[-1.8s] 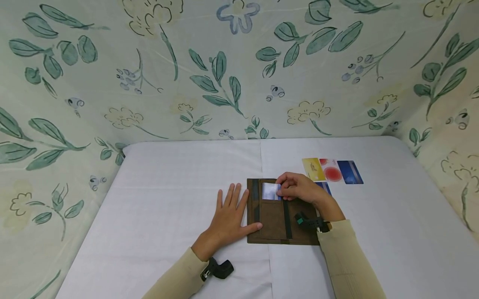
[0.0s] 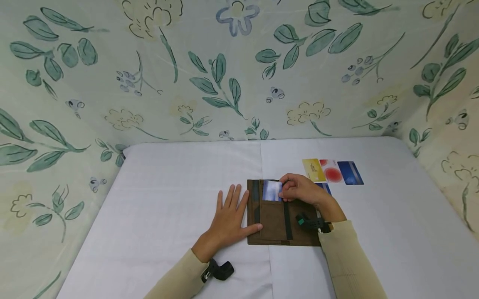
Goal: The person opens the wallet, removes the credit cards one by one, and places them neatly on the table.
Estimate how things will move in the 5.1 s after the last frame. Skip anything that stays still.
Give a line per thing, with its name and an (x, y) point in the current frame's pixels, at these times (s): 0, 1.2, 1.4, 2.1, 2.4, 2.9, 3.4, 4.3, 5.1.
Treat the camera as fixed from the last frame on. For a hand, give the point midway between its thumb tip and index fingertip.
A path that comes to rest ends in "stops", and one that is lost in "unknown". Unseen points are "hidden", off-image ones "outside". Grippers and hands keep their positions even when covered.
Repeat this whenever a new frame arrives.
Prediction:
blue credit card: (272, 191) (273, 189) (273, 189) (273, 188) (274, 187) (279, 182) (300, 176) (334, 183) (343, 192)
right hand: (283, 190) (284, 191) (285, 190) (285, 188) (285, 187) (291, 182) (312, 172) (346, 177) (356, 187)

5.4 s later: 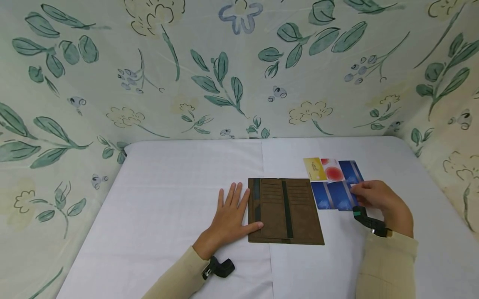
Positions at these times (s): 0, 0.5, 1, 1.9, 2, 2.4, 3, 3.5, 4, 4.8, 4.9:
right hand: (357, 192) (359, 194) (358, 194) (356, 190) (354, 187) (337, 177) (315, 172) (292, 173) (273, 179) (264, 185) (264, 186)

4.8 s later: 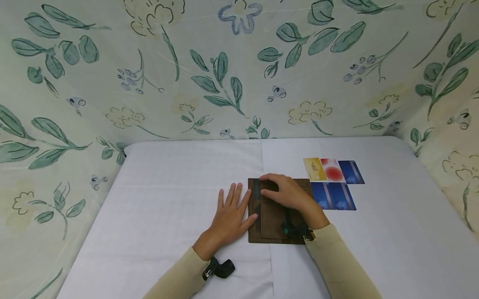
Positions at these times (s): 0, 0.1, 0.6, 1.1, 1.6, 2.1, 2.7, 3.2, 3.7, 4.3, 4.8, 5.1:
right hand: (264, 186) (264, 186) (266, 183) (275, 177) (295, 175) (306, 178) (310, 183) (310, 185) (309, 185) (301, 178) (282, 175) (276, 178)

